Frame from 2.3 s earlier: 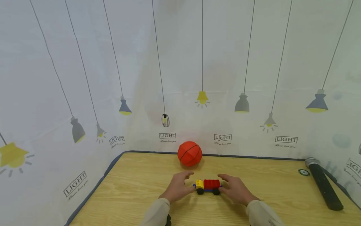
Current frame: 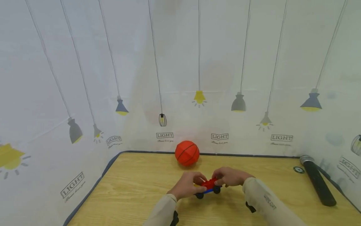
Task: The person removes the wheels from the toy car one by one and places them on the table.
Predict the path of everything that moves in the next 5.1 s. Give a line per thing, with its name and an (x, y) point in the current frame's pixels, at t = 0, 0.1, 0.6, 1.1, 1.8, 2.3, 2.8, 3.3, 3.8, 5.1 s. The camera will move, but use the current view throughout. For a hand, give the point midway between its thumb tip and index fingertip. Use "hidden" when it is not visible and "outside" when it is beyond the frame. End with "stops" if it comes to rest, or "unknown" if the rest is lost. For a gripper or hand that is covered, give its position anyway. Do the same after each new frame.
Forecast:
red, yellow and blue toy car: (207, 187) (207, 187) (200, 178) (198, 177) (199, 180) (200, 181) (205, 185) (203, 183) (201, 183) (195, 183)
black toy wheel: (217, 190) (217, 189) (207, 174) (203, 168) (203, 170) (205, 171) (206, 173) (206, 170) (207, 171) (212, 168)
black toy wheel: (200, 195) (200, 195) (196, 187) (198, 184) (201, 188) (203, 189) (208, 190) (206, 188) (204, 189) (198, 190)
left hand: (206, 181) (207, 179) (201, 169) (199, 165) (200, 168) (200, 168) (205, 171) (205, 166) (204, 166) (197, 167)
right hand: (213, 180) (213, 179) (211, 169) (209, 167) (208, 170) (202, 166) (201, 168) (202, 165) (202, 167) (207, 165)

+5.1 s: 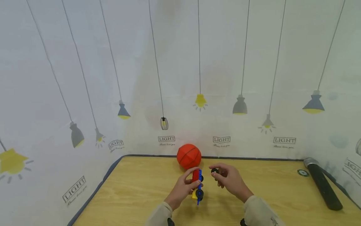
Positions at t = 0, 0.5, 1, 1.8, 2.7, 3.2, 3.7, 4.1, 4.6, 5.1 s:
black toy wheel: (214, 171) (224, 175) (229, 179) (230, 180) (234, 183) stops
right hand: (209, 168) (220, 169) (226, 174) (228, 175) (233, 179) (233, 178) (233, 179) (234, 179) (230, 172) (216, 173)

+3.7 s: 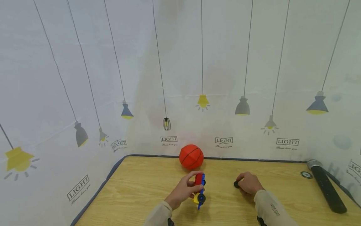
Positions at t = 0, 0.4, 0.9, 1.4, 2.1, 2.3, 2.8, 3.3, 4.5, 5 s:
black toy wheel: (201, 198) (201, 198) (201, 197) (202, 196) (203, 195) (204, 195) (205, 196) (204, 196) (203, 195) (223, 183)
right hand: (235, 180) (236, 179) (232, 172) (218, 173) (203, 185) (201, 188) (198, 192) (197, 191) (197, 192) (217, 177)

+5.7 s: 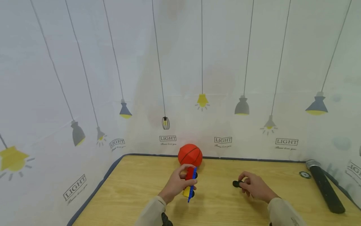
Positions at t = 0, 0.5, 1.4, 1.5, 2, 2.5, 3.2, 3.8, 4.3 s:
red, yellow and blue toy car: (190, 185) (189, 183) (191, 183) (190, 182) (191, 183) (194, 183) (196, 185) (198, 183) (203, 187)
black toy wheel: (240, 184) (248, 181) (245, 182) stops
black toy wheel: (196, 175) (195, 173) (196, 174) (195, 174) (197, 174) (200, 174) (203, 175) (205, 175) (210, 183)
left hand: (197, 170) (194, 168) (194, 168) (193, 168) (194, 168) (197, 168) (200, 172) (202, 175) (205, 179)
right hand: (236, 179) (243, 176) (243, 177) (243, 178) (242, 179) (242, 178) (229, 168) (212, 170) (207, 175)

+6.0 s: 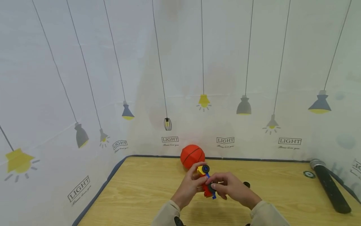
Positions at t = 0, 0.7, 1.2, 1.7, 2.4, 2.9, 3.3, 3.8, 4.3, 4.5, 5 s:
red, yellow and blue toy car: (207, 182) (208, 186) (205, 186) (197, 189) (195, 187) (196, 189) stops
black toy wheel: (212, 188) (213, 191) (209, 192) (217, 186) (239, 181) (250, 180) (254, 180) (255, 182) stops
black toy wheel: (205, 169) (209, 172) (208, 173) (200, 175) (198, 174) (199, 175) (199, 176) (200, 177) stops
left hand: (206, 166) (209, 169) (208, 170) (201, 172) (200, 170) (200, 171) (200, 172) (201, 173) stops
right hand: (208, 181) (206, 188) (203, 190) (209, 185) (233, 177) (243, 174) (249, 175) (251, 178) (253, 180) stops

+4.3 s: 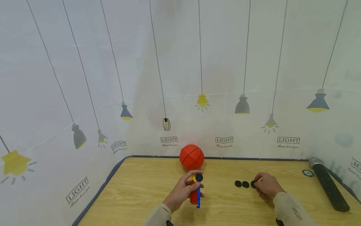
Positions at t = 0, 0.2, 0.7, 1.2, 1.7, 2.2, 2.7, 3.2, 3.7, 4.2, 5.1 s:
black toy wheel: (199, 178) (200, 178) (201, 178) (200, 176) (200, 177) (203, 178) (205, 178) (206, 177) (206, 177) (206, 177) (208, 179)
right hand: (252, 179) (252, 179) (252, 180) (252, 176) (243, 171) (231, 166) (219, 166) (209, 170) (204, 172) (202, 172) (202, 176)

